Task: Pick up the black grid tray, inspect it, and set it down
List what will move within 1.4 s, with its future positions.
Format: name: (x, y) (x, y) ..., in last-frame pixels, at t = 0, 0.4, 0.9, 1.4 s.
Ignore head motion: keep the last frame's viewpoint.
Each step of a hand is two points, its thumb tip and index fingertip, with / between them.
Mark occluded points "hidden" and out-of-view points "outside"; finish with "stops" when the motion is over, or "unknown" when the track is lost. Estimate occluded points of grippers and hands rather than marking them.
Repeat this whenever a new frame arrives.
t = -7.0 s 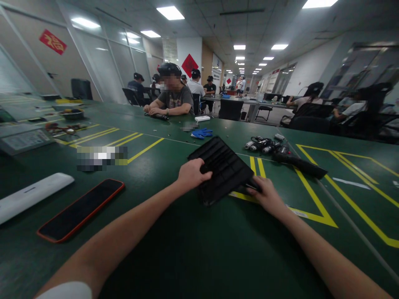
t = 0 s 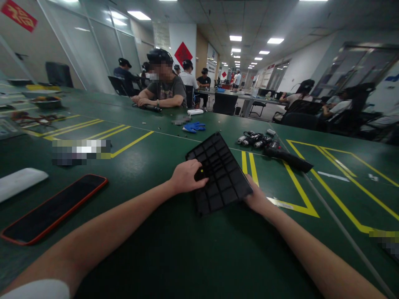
black grid tray: (218, 174) (155, 146) (152, 148) (152, 148)
left hand: (207, 179)/(202, 171) (161, 148)/(149, 151) (197, 172)/(206, 166) (213, 190)/(218, 182)
right hand: (233, 186)/(229, 177) (273, 173)/(275, 166) (223, 194)/(222, 177) (227, 194)/(223, 182)

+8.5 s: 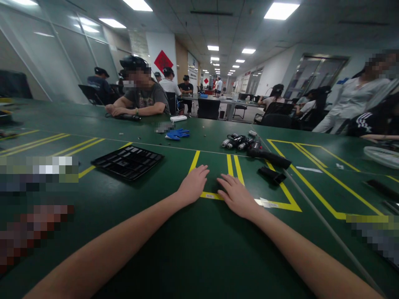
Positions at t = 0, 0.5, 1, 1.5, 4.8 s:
black grid tray: (128, 162) (128, 162) (128, 162) (130, 161) (217, 204)
left hand: (206, 181)/(210, 174) (221, 234)/(230, 226) (191, 170)/(191, 174) (134, 161)/(122, 163) (198, 198)/(194, 204)
right hand: (221, 190)/(219, 178) (264, 175)/(265, 169) (265, 175)/(265, 169) (264, 175)/(268, 167) unknown

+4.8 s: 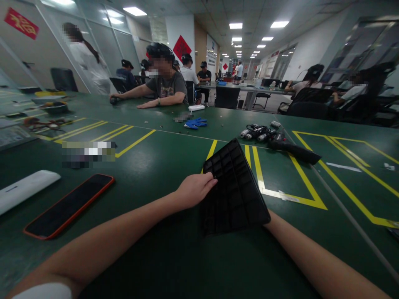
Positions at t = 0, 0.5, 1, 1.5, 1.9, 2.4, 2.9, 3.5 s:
black grid tray: (233, 188) (233, 188) (208, 157) (157, 149) (155, 148) (155, 148) (155, 148) (160, 148)
left hand: (215, 182)/(210, 187) (212, 183)/(211, 177) (197, 163)/(191, 157) (159, 146)/(149, 148) (199, 171)/(213, 164) (226, 214)/(233, 210) (205, 171)/(200, 172) (157, 141)/(152, 143)

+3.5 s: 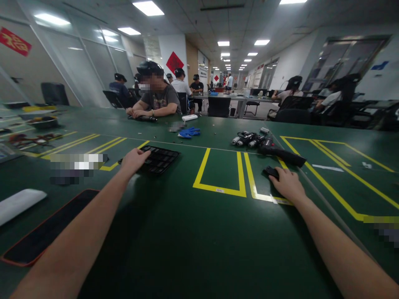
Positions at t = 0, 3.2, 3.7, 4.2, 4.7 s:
black grid tray: (153, 159) (230, 194) (230, 194) (211, 173) (163, 162)
small black plastic bracket: (273, 174) hidden hidden (247, 179) (278, 174)
left hand: (151, 153)/(146, 155) (212, 191)/(213, 191) (212, 189)/(209, 184) (201, 176)/(196, 170) (160, 156)/(155, 160)

